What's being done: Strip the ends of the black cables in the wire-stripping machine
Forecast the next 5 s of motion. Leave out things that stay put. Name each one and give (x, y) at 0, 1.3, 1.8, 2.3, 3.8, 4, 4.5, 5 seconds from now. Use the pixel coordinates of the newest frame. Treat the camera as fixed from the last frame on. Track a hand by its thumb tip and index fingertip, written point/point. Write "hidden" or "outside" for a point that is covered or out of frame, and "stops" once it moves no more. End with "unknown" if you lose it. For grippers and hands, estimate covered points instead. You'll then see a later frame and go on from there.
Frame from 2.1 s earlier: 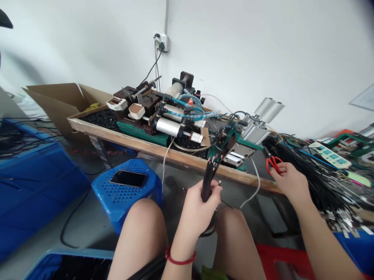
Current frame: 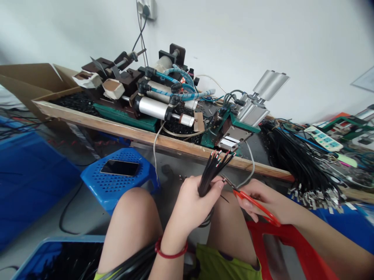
red-handled scissors: (250, 202) (249, 202) (252, 198) (267, 151) stops
bundle of black cables: (203, 188) (203, 188) (200, 187) (193, 191) (124, 239) (109, 249) (146, 233) (174, 220)
left hand: (221, 182)/(227, 192) (220, 183)/(224, 196) (219, 180)/(219, 193) (215, 179)/(218, 182) (147, 227)/(164, 209) (129, 234)/(150, 219) (172, 208)/(166, 198) (186, 190)/(181, 195)
right hand: (240, 203)/(253, 218) (237, 201)/(255, 213) (242, 196)/(257, 210) unknown

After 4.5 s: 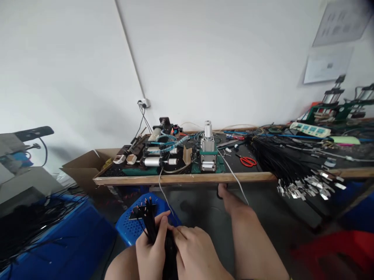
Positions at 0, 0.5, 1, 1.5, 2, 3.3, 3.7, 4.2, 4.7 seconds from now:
bundle of black cables: (159, 240) (173, 227) (179, 241) (185, 237) (192, 232) (186, 234) (188, 239) (190, 238) (190, 235)
left hand: (167, 216)/(169, 217) (178, 207)/(179, 213) (182, 246)/(185, 245) (199, 247)/(197, 241) (206, 240)/(206, 234) (193, 234)/(194, 237) (196, 237)/(198, 243) stops

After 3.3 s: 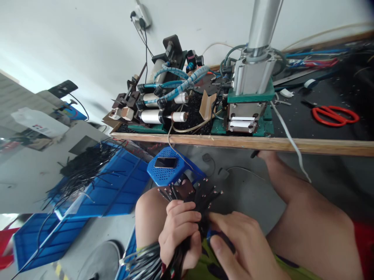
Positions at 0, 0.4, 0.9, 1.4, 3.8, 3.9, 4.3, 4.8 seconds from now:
red-handled scissors: (331, 114) (331, 114) (331, 114) (331, 114) hidden hidden (241, 219) (240, 220)
bundle of black cables: (188, 222) (192, 227) (194, 226) (194, 225) (195, 210) (194, 210) (196, 212) (197, 212)
left hand: (196, 229)/(198, 230) (200, 238)/(203, 241) (203, 239)/(206, 240) (202, 239)/(205, 240) (204, 203)/(202, 214) (204, 203)/(202, 213) (208, 206)/(205, 215) (210, 208)/(208, 216)
right hand: (209, 229)/(206, 232) (225, 201)/(224, 204) (228, 195)/(226, 214) (235, 198)/(220, 205) unknown

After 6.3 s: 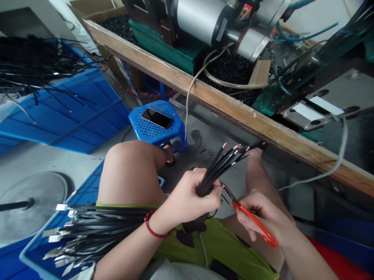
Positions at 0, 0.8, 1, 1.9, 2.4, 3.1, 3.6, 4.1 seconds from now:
red-handled scissors: (249, 215) (249, 216) (249, 216) (250, 216) (285, 191) (354, 141) stops
left hand: (217, 192)/(211, 199) (217, 193)/(210, 198) (217, 193)/(210, 198) (219, 195)/(211, 199) (223, 186)/(218, 197) (234, 194)/(226, 204) (232, 200)/(221, 208) (226, 192)/(217, 204)
right hand: (237, 214)/(246, 227) (236, 213)/(247, 227) (235, 215)/(248, 229) (231, 218)/(254, 232) unknown

